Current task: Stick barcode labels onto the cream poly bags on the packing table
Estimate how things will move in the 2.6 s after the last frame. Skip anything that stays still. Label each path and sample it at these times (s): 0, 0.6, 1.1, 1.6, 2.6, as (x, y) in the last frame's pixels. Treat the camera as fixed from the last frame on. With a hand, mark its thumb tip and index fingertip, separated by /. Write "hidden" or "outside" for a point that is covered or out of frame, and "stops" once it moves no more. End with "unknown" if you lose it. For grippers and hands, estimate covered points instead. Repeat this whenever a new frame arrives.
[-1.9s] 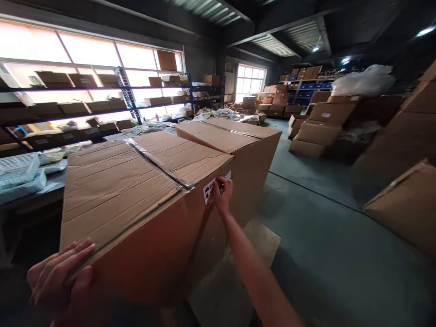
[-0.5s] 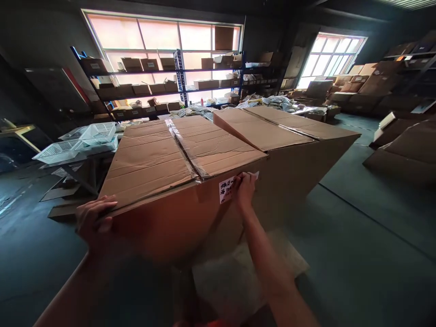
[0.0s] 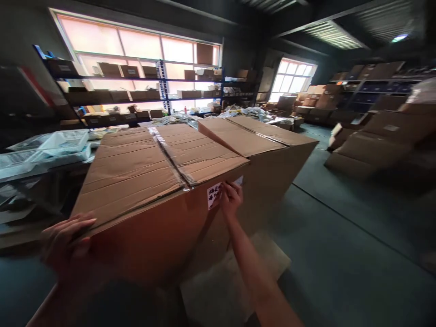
white paper label with handwriting: (215, 195) (214, 205) (217, 222) (226, 306) (199, 292)
right hand: (224, 186)/(223, 183) (222, 214)/(218, 213) (225, 241)/(224, 243) (222, 310)/(236, 293) (199, 308)/(196, 298)

